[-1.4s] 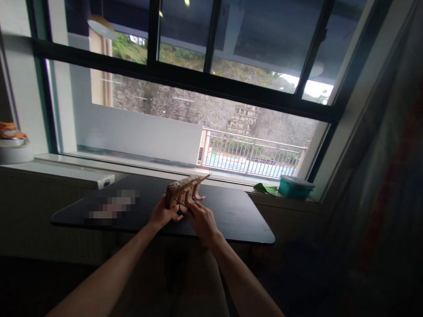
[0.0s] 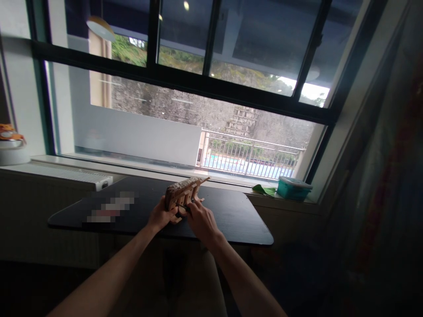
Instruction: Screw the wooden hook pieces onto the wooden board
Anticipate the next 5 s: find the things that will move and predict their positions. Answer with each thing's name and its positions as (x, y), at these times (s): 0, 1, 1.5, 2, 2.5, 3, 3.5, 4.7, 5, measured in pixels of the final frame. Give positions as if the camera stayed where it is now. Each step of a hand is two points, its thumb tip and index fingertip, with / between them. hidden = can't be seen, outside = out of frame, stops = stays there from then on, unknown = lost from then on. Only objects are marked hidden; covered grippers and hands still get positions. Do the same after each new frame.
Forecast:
black-handled screwdriver: (187, 210) (187, 211) (186, 214) (183, 213) (190, 202) (185, 203) (182, 205) (188, 213) (184, 211)
right hand: (189, 212)/(187, 209) (185, 213)/(184, 210) (187, 216)/(185, 220) (178, 209)/(179, 216) (193, 198)/(191, 200) (191, 197)/(191, 198) (186, 200)/(185, 201) (187, 216)/(183, 209) (188, 214)/(182, 210)

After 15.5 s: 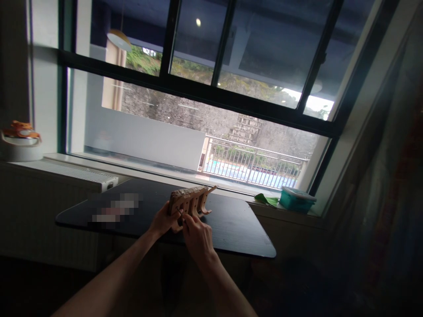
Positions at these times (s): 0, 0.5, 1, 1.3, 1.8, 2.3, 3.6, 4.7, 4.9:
wooden board with hooks: hidden (189, 202) (188, 202) (189, 202) (186, 200) (180, 179) stops
black-handled screwdriver: (184, 219) (189, 221) (190, 222) (191, 218) (190, 210) (184, 183) (184, 192) (183, 192) (180, 190)
right hand: (186, 224)/(181, 215) (185, 224)/(188, 218) (188, 221)/(186, 217) (188, 219)/(188, 215) (188, 211)/(185, 208) (183, 182)/(181, 183) (180, 192)/(178, 190) (179, 192)/(178, 191) (181, 193)/(176, 187)

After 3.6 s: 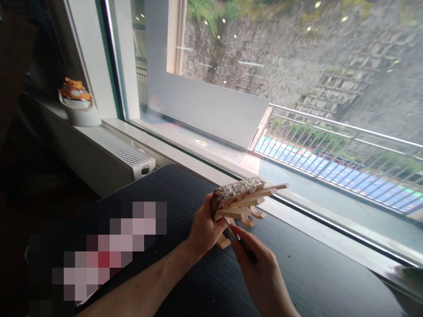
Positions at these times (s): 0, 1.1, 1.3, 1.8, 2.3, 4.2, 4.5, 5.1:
wooden board with hooks: (240, 202) (236, 203) (237, 203) (236, 204) (238, 205) (243, 217) stops
black-handled screwdriver: (243, 243) (241, 241) (234, 235) (237, 239) (240, 243) (231, 243) stops
right hand: (235, 241)/(229, 227) (233, 242)/(228, 226) (237, 246)/(227, 223) (232, 238)/(227, 226) (231, 239)/(224, 225) (227, 250)/(223, 246) stops

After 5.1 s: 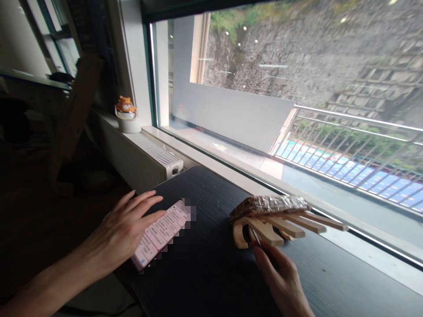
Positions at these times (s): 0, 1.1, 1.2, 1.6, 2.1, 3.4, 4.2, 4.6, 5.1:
wooden board with hooks: (270, 218) (270, 218) (270, 218) (275, 218) (267, 208) (267, 209) (281, 259) (279, 259) (278, 256)
black-handled screwdriver: (259, 244) (261, 247) (261, 246) (259, 243) (268, 229) (276, 236) (281, 238) (282, 248) (278, 247)
left hand: (139, 220)/(166, 215) (186, 234)/(206, 230) (201, 242)/(221, 238) (253, 233)/(262, 200) (252, 215)/(251, 200) (261, 213)/(253, 202) (261, 244)/(261, 223) (260, 252)/(260, 230) (261, 253)/(264, 236)
right hand: (254, 249)/(250, 245) (254, 247)/(250, 248) (255, 248)/(251, 248) (255, 245)/(248, 244) (270, 238)/(263, 216) (281, 242)/(272, 234) (282, 240)/(272, 235) (279, 250)/(265, 248) (274, 248)/(257, 250)

